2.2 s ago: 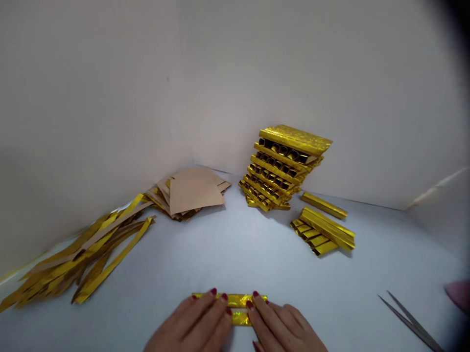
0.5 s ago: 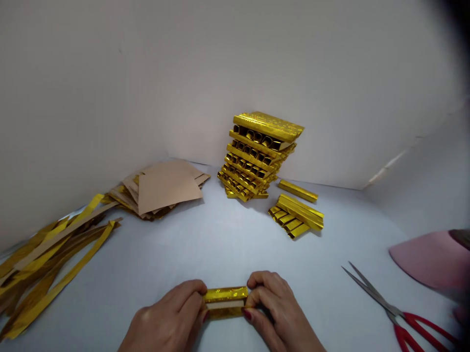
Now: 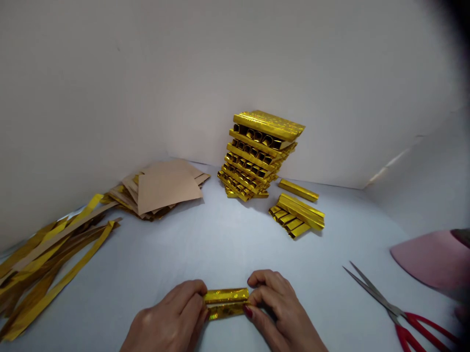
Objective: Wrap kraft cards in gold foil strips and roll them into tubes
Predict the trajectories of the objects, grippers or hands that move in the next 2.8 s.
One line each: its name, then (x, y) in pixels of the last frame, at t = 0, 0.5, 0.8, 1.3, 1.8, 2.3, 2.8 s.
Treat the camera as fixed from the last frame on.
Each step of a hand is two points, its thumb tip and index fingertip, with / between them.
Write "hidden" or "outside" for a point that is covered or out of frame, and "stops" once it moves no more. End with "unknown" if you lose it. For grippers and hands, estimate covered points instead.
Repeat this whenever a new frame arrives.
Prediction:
folded gold foil card: (211, 305) (210, 304) (211, 304) (210, 304) (211, 304) (209, 306) (200, 307)
left hand: (201, 308)/(206, 306) (203, 309)/(206, 305) (203, 304)/(206, 306) (211, 327)/(220, 301) (212, 339)/(222, 305) outside/(222, 310) outside/(175, 320)
right hand: (255, 301)/(251, 310) (256, 306)/(251, 315) (256, 308)/(252, 315) (255, 304)/(254, 312) (245, 303)/(234, 283) outside/(220, 294) outside/(221, 291)

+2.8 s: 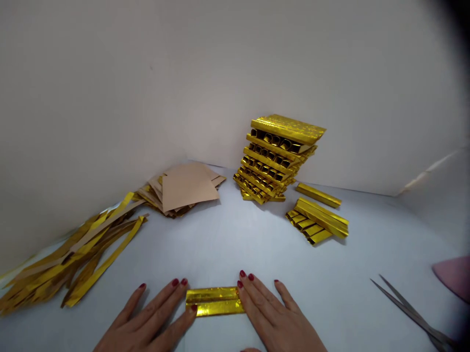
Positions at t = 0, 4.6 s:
folded gold foil card: (219, 301) (228, 298)
left hand: (178, 346)/(196, 310) (239, 346)/(252, 303)

